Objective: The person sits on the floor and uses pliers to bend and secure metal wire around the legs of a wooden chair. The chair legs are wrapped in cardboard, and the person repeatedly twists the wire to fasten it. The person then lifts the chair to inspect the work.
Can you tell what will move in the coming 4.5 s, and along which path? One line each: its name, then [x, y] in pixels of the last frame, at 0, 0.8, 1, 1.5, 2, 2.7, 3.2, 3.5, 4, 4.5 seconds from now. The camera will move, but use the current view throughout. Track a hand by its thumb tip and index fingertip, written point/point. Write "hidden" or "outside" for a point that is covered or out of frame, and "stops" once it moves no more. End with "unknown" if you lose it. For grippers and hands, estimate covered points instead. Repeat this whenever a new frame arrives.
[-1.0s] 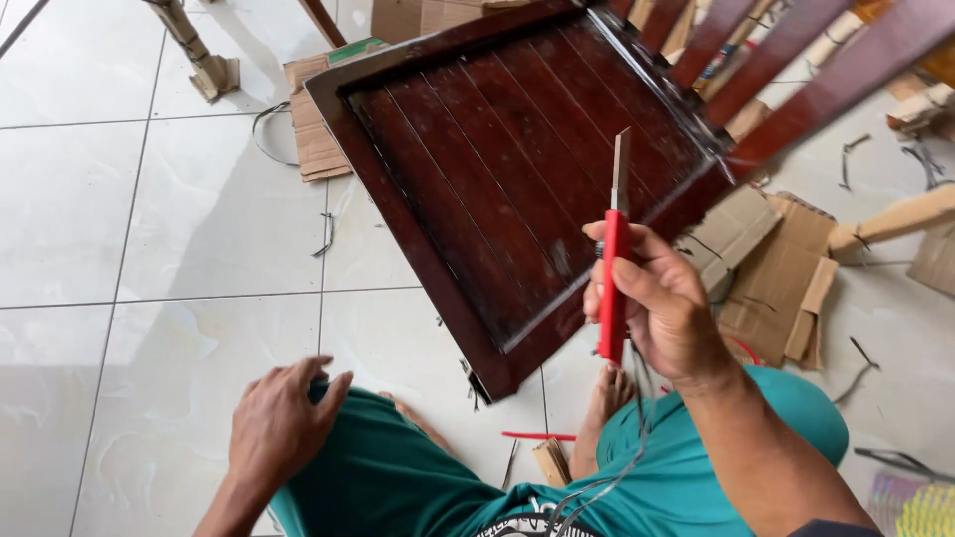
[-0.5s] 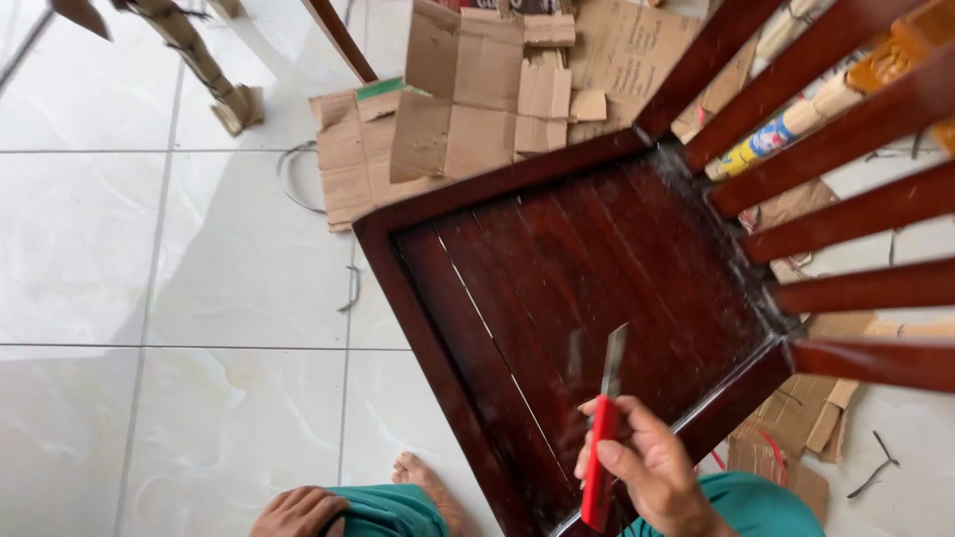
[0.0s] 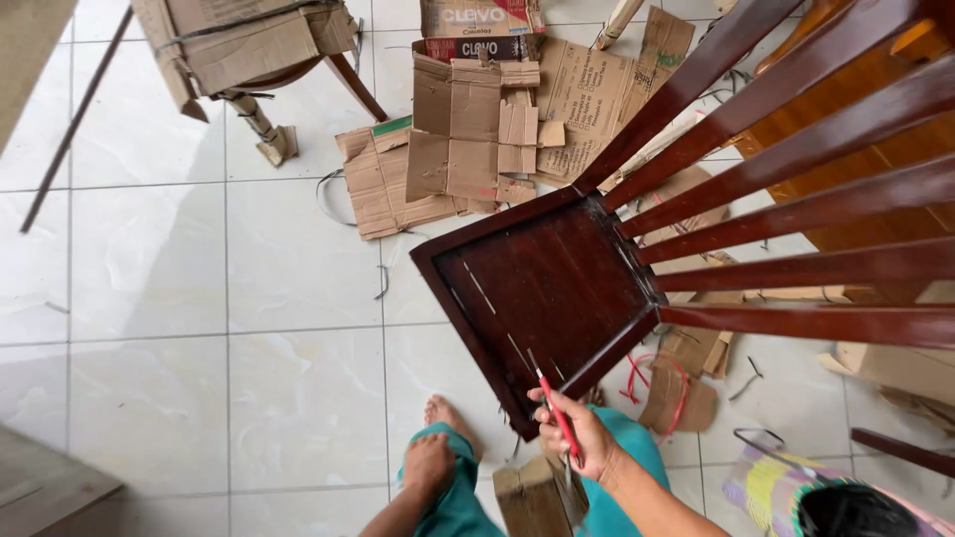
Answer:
red utility knife: [557, 410] [590, 494] [646, 503] [777, 515] [823, 488] [896, 413] outside outside stops
left hand: [448, 450]/[446, 447] [366, 523]/[365, 513] [403, 503]/[400, 493] [687, 446]/[686, 434] [745, 429]/[734, 417] outside outside outside outside outside
right hand: [548, 397]/[533, 397] [605, 465]/[576, 481] [669, 469]/[639, 484] [787, 503]/[776, 498] [843, 473]/[823, 473] [920, 402]/[904, 402] outside outside outside outside

